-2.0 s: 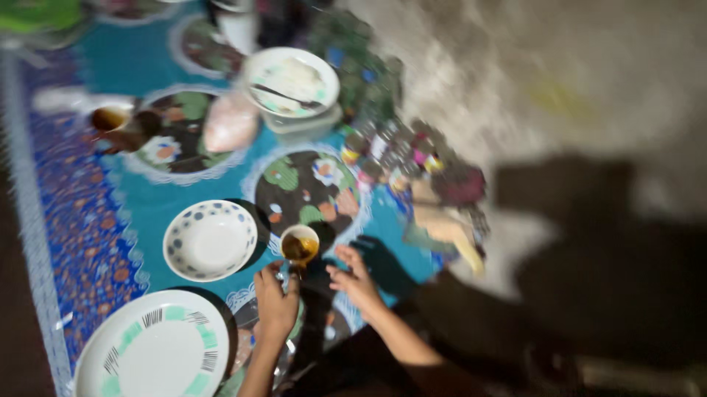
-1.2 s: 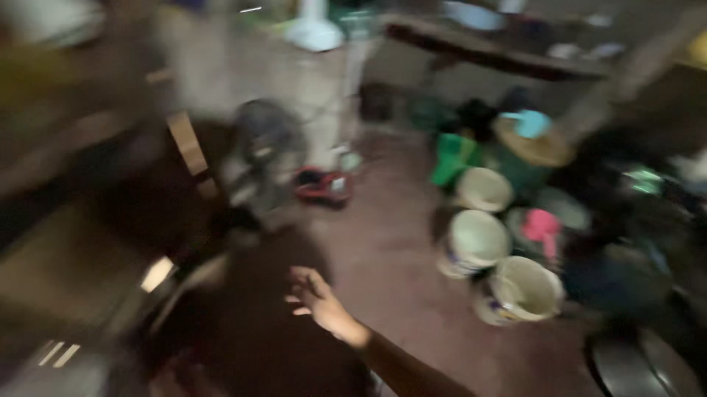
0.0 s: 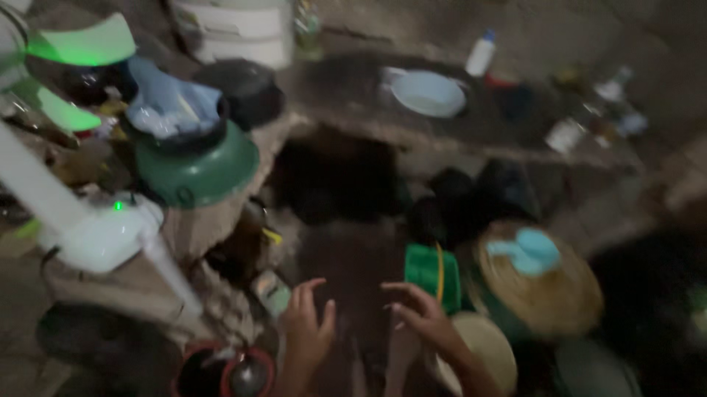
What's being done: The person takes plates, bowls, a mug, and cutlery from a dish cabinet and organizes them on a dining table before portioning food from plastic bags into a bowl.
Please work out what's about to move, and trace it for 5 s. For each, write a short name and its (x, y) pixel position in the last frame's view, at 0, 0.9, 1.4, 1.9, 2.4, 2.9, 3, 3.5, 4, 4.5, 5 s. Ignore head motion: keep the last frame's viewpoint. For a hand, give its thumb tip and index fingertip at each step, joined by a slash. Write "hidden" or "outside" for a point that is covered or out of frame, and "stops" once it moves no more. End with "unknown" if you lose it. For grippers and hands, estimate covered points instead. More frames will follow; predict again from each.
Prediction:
translucent utensil holder lid: hidden (175, 88) (175, 88) (154, 36) outside outside stops
metal fork: hidden hidden hidden hidden hidden hidden hidden (154, 75) (130, 74) (144, 82) (120, 71)
metal spoon: hidden hidden hidden hidden hidden hidden hidden hidden hidden (164, 65) (117, 62)
left hand: (327, 297)/(318, 278) (234, 153)/(214, 137) (220, 136)/(206, 135) (162, 100)/(149, 68) (151, 87)/(142, 55) (179, 112)/(174, 113) (175, 104)/(166, 101) (156, 68)/(168, 72) (134, 75)/(143, 75) (139, 78)/(153, 81) (126, 79)/(121, 72)
right hand: (394, 302)/(385, 283) (244, 151)/(237, 145) (221, 106)/(217, 109) (191, 73)/(175, 61) (191, 94)/(184, 98) (178, 83)/(179, 82) (178, 64)/(178, 63) (164, 31)/(162, 41) (173, 91)/(169, 84) (169, 38)/(174, 46) (164, 40)/(163, 47)

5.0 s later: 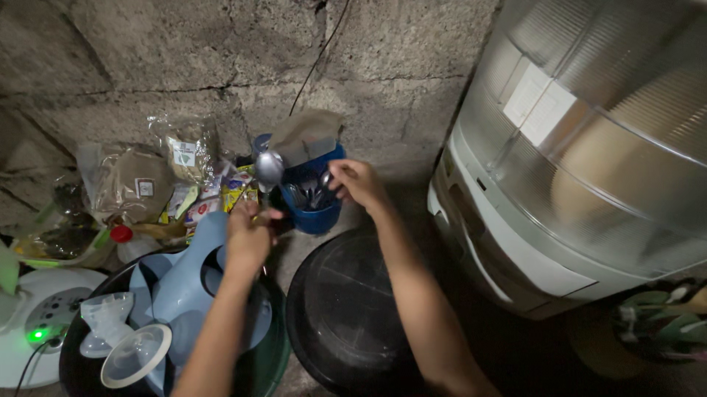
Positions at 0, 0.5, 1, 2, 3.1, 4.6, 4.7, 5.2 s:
translucent utensil holder lid: (306, 135) (306, 135) (306, 135) (273, 131) (241, 252) hidden hidden hidden
metal fork: (263, 210) hidden hidden (228, 206) outside hidden hidden hidden
metal spoon: (266, 198) (277, 204) (265, 195) (229, 204) outside hidden hidden hidden
metal spoon: hidden (322, 190) (325, 167) (261, 190) (174, 350) hidden hidden hidden
left hand: (265, 219)/(263, 213) (279, 218)/(270, 221) (273, 210)/(256, 210) (263, 220)/(259, 221) (177, 395)/(189, 387) unknown
right hand: (335, 169)/(332, 170) (322, 197)/(317, 189) (341, 148)/(336, 149) (313, 159)/(303, 139) (187, 377)/(167, 381) unknown

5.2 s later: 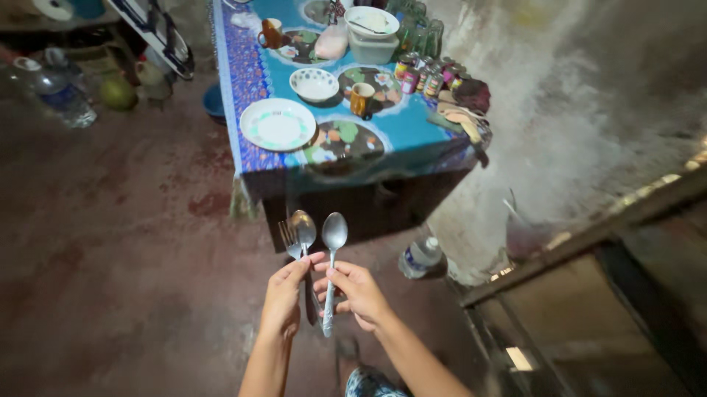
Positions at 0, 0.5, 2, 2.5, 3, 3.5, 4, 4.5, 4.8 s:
metal fork: (299, 268) (292, 145) (297, 132) (302, 134) (306, 122) (298, 94) stops
metal spoon: (307, 262) (297, 132) (303, 119) (306, 120) (308, 109) (311, 80) stops
metal spoon: (331, 268) (312, 153) (313, 141) (309, 126) (344, 101) (381, 98) (380, 85) hidden hidden
clear outer plastic bag: (331, 42) (331, 42) (331, 42) (331, 42) (331, 42) (331, 42) (331, 42) (342, 32) (340, 47)
left hand: (304, 260)/(320, 257) (294, 140)/(304, 141) (295, 131)/(303, 134) (302, 133)/(308, 137) (307, 122)/(299, 127) (349, 90)/(345, 93) (350, 71)/(348, 73) (345, 25)/(342, 15) (350, 14)/outside
right hand: (330, 271)/(317, 270) (309, 144)/(301, 149) (307, 135)/(304, 138) (320, 122)/(316, 120) (351, 96)/(350, 99) (382, 88)/(381, 83) (378, 67)/(380, 63) (345, 47)/(348, 35) (341, 42)/(353, 28)

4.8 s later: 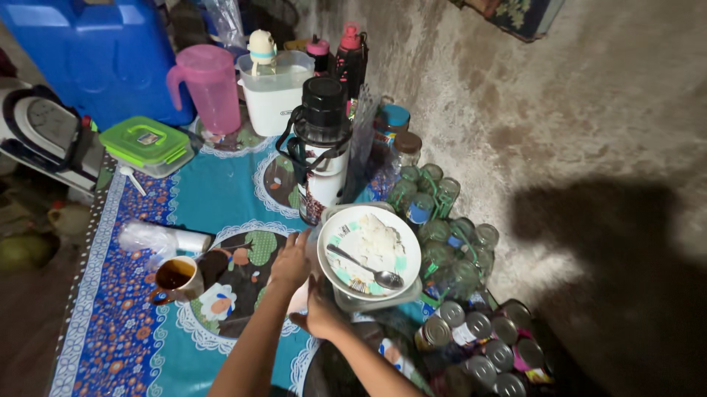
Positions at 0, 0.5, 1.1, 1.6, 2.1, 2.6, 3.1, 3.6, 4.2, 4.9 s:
clear outer plastic bag: (300, 281) (300, 273) (286, 334) outside outside outside outside outside outside (307, 389)
left hand: (306, 260)/(307, 228) (279, 283)/(287, 265) outside/(259, 394) outside outside outside outside outside outside (258, 394)/(241, 358)
right hand: (293, 318)/(315, 275) (307, 306)/(316, 276) (316, 330)/(323, 351) outside outside outside outside outside (403, 364)/(391, 364) outside

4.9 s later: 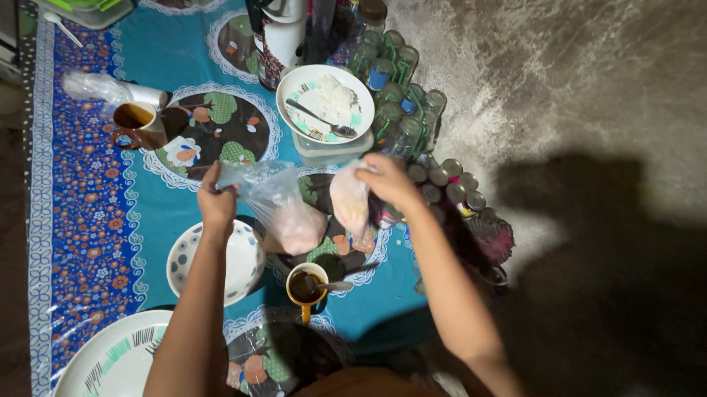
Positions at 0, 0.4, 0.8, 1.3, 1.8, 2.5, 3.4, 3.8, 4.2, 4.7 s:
clear outer plastic bag: (276, 204) (272, 201) (279, 200) (278, 206) (289, 199) (300, 191) (308, 218) (318, 214) (301, 211) (304, 177)
knotted bag of pink and orange food: (351, 202) (344, 211) (344, 212) (343, 215) (351, 220) stops
small bag of pink food: (297, 228) (297, 228) (297, 228) (297, 228) (297, 228) (297, 228) (309, 244) (313, 234) (300, 226) (290, 195)
left hand: (236, 187)/(219, 161) (228, 177)/(209, 158) (247, 196)/(242, 182) (240, 204)/(246, 204) (267, 226)/(275, 180) (293, 255)/(278, 190) (291, 257)/(295, 195) (289, 250)/(296, 192) (278, 219)/(272, 194) (273, 225)/(278, 225)
right hand: (356, 173)/(360, 174) (350, 207)/(354, 198) (356, 202)/(355, 192) (354, 207)/(353, 198) (316, 221)/(309, 220) (305, 214)/(287, 204) (329, 241)/(322, 230) (314, 240)/(317, 223) (292, 213)/(300, 211) (310, 160)/(325, 168)

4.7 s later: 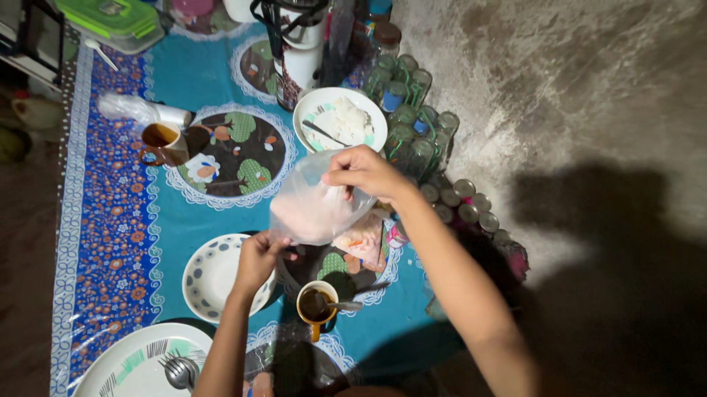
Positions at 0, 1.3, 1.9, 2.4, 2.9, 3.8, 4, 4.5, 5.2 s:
clear outer plastic bag: (320, 198) (335, 169) (352, 176) stops
knotted bag of pink and orange food: (360, 238) (360, 238) (360, 238) (360, 238) (361, 230) (367, 239) (356, 258) (269, 391) outside
small bag of pink food: (307, 215) (312, 206) (313, 219) (314, 237) (315, 230) (316, 253) stops
left hand: (288, 239)/(292, 240) (300, 220)/(302, 202) (305, 234)/(309, 230) (310, 248)/(306, 224) (303, 235)/(289, 220) (343, 226)/(344, 211) (325, 228)/(320, 222) (257, 277)/(262, 277) (261, 355)/(254, 350)
right hand: (326, 178)/(339, 187) (333, 168)/(342, 179) (319, 196)/(331, 201) (316, 218)/(321, 222) (383, 212)/(379, 208) (364, 196)/(362, 197) (338, 201)/(340, 202) (268, 276)/(261, 271) (277, 351)/(272, 344)

